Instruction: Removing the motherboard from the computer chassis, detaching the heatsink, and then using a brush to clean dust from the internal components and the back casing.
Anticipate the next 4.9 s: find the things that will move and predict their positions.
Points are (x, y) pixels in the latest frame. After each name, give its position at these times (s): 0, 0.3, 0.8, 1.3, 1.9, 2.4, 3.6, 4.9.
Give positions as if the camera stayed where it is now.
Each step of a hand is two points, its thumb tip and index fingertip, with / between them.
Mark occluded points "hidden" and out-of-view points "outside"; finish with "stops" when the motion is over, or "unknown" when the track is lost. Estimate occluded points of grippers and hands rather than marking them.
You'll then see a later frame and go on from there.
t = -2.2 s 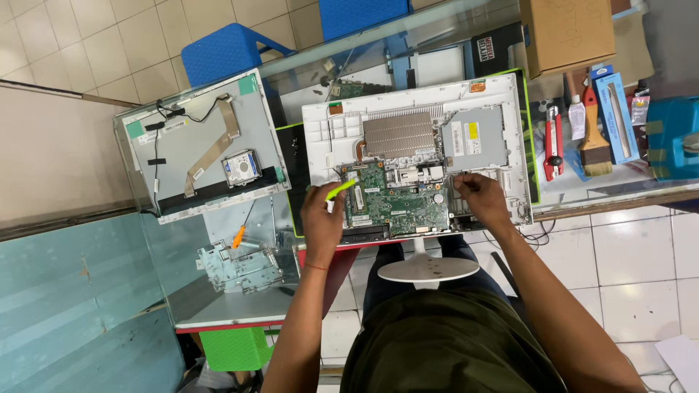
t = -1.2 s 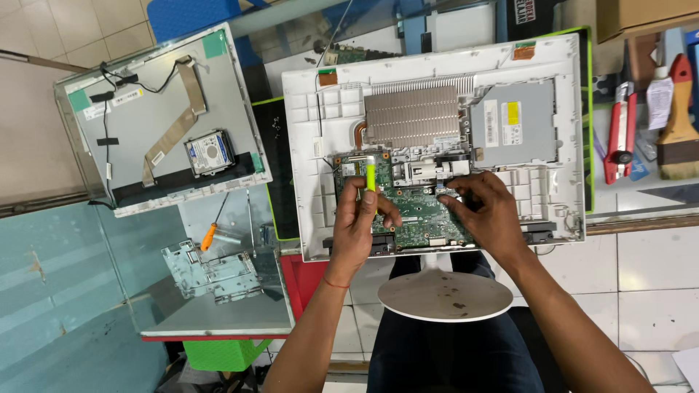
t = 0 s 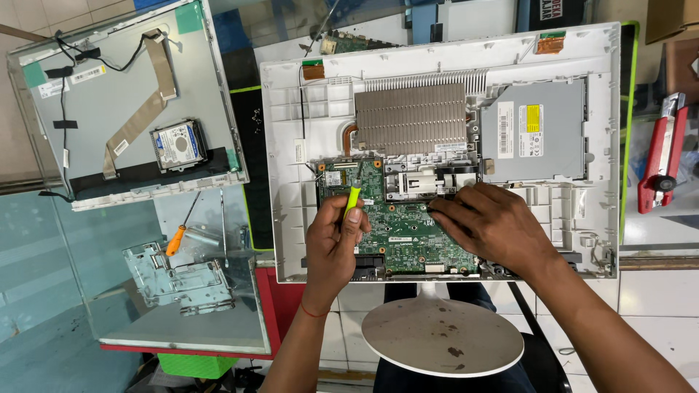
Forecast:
neon green screwdriver: (354, 195) (378, 208) hidden hidden hidden hidden hidden (386, 124)
left hand: (352, 211)/(363, 207) (384, 217)/(375, 204) (469, 129)/(478, 130) (469, 134)/(499, 122) (517, 122)/(513, 129) (509, 137)/(523, 126) (517, 116)/(509, 135) (353, 113)/(356, 134)
right hand: (436, 212)/(435, 209) (480, 180)/(472, 170) (476, 146)/(470, 132) (490, 139)/(487, 145) (488, 143)/(508, 164) (494, 138)/(514, 156) (483, 140)/(504, 148) (484, 149)/(480, 150)

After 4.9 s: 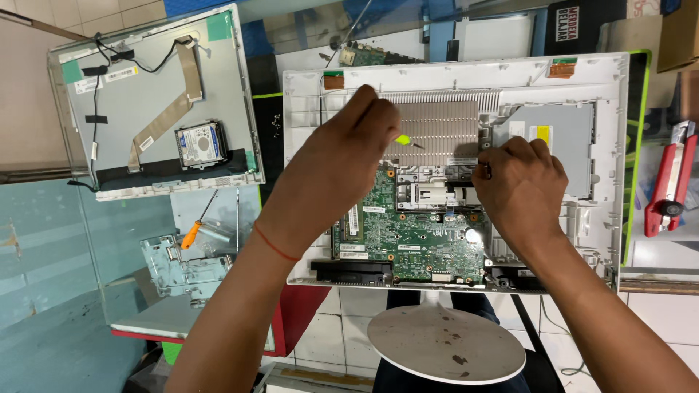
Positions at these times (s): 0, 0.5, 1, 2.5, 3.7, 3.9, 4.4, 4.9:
neon green screwdriver: (403, 140) (269, 178) (285, 207) (274, 236) (271, 261) (283, 262) (303, 253) (305, 252)
left hand: (373, 128)/(375, 148) (247, 184)/(251, 186) (271, 215)/(277, 213) (269, 227)/(269, 234) (270, 276)/(266, 263) (283, 273)/(275, 271) (303, 259)/(297, 260) (286, 268)/(300, 255)
right hand: (493, 165)/(489, 166) (488, 167)/(485, 154) (489, 164)/(489, 161) (248, 151)/(246, 150) (336, 273)/(321, 210) (331, 263)/(317, 216) (330, 255)/(318, 221) (326, 259)/(325, 189)

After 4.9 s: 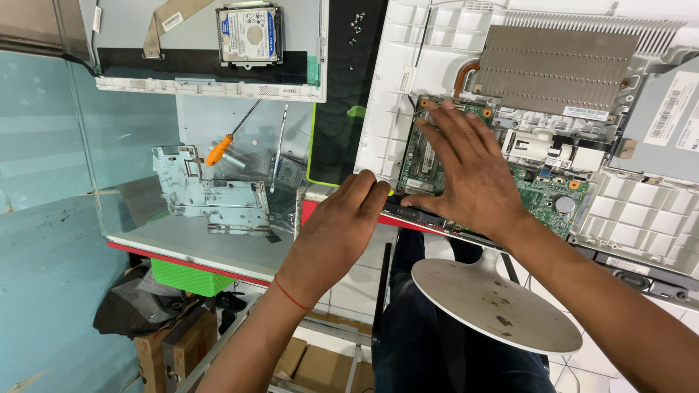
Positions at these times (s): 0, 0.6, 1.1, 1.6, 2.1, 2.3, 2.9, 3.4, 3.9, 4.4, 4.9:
neon green screwdriver: (389, 192) (370, 194) (370, 191) (371, 187) (371, 184) (372, 185) (378, 187) (382, 190) (384, 190) (386, 190) (342, 136)
left hand: (362, 208)/(384, 195) (366, 203)/(380, 198) (367, 194)/(376, 197) (392, 193)/(371, 200) (361, 202)/(385, 188) (395, 196)/(391, 181) (380, 185)/(387, 185) (388, 200)/(404, 179) (394, 191)/(391, 176) (377, 195)/(373, 191) (372, 153)/(351, 166)
right hand: (399, 205)/(422, 121) (397, 203)/(430, 114) (397, 202)/(431, 114) (397, 205)/(433, 115) (399, 202)/(428, 118) (398, 200)/(426, 120) (404, 197)/(412, 191) (398, 191)/(406, 185) (399, 192)/(408, 187) (399, 189)/(406, 186) (403, 177)/(409, 173)

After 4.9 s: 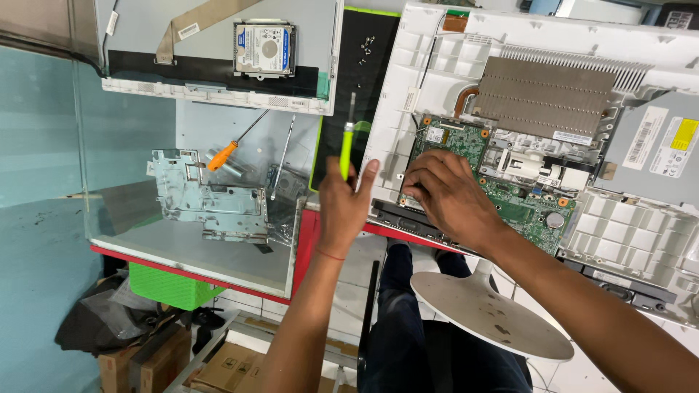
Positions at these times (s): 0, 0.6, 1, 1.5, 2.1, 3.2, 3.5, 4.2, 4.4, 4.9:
neon green screwdriver: (347, 146) (337, 153) (340, 155) (341, 155) (400, 135) (491, 204) (492, 203) (489, 200) stops
left hand: (376, 164)/(354, 176) (358, 164)/(347, 179) (358, 164)/(350, 180) (361, 168)/(347, 184) (395, 153)/(387, 155) (475, 213)/(515, 200) (477, 211)/(515, 200) (480, 208)/(512, 198) stops
right hand: (404, 188)/(410, 185) (364, 74)/(373, 67) (491, 55)/(500, 56) (571, 211)/(577, 200) (544, 212)/(564, 200) (554, 210)/(556, 206) (555, 209)/(554, 206) (557, 207)/(554, 207) (552, 206)/(552, 205) (550, 204)/(551, 201)

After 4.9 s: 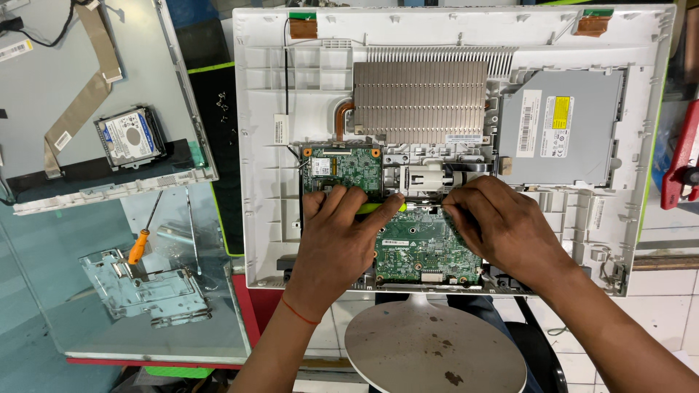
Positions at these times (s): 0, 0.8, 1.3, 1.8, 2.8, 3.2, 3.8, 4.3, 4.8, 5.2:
neon green screwdriver: (380, 207) (436, 254) (441, 236) (446, 216) (379, 231) (385, 227) (386, 228) (420, 237) (439, 244) (448, 250)
black ribbon cable: (464, 167) (457, 167) (455, 167) (449, 169) (451, 166) (450, 160) (452, 167) (454, 170) (461, 165) (468, 165)
left hand: (375, 219)/(399, 204) (408, 227)/(440, 225) (417, 212)/(443, 208) (425, 220)/(438, 209) (365, 227)/(382, 216) (368, 226)/(383, 218) (365, 228)/(383, 220) (398, 234)/(412, 230) (415, 238)/(435, 232) (431, 229)/(447, 225)
right hand: (450, 203)/(449, 199) (452, 207)/(448, 201) (454, 198)/(449, 191) (480, 220)/(446, 190) (452, 189)/(442, 157) (443, 175)/(450, 169) (450, 175)/(444, 163) (459, 172)/(448, 170) (484, 169)/(483, 151) (472, 206)/(461, 201)

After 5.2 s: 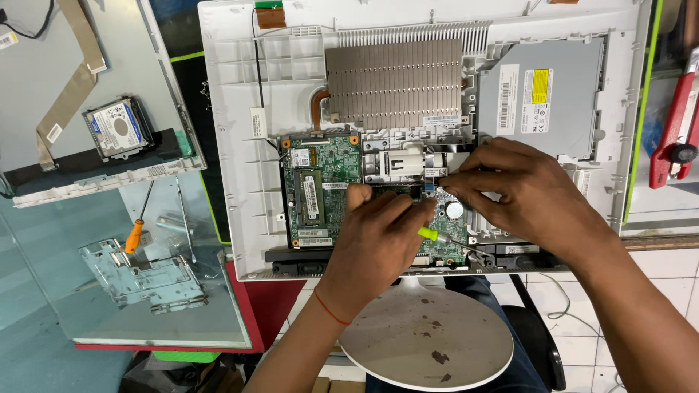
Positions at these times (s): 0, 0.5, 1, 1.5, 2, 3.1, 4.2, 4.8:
neon green screwdriver: (430, 235) (443, 207) (441, 208) (440, 225) (436, 217) (433, 217) (457, 178) (455, 176)
black ribbon cable: (446, 148) (446, 146) (447, 148) (446, 147) (445, 145) (442, 145) (462, 146) (462, 146)
left hand: (413, 215)/(428, 210) (410, 173)/(419, 191) (419, 167)/(420, 188) (425, 173)/(419, 200) (420, 172)/(415, 194) (407, 176)/(417, 193) (434, 184)/(428, 178) (428, 181)/(422, 181)
right hand: (452, 190)/(441, 185) (448, 191)/(441, 177) (453, 190)/(450, 185) (471, 190)/(458, 193) (472, 183)/(462, 194) (468, 187)/(461, 179) (454, 203)/(460, 192) (461, 204)/(464, 194)

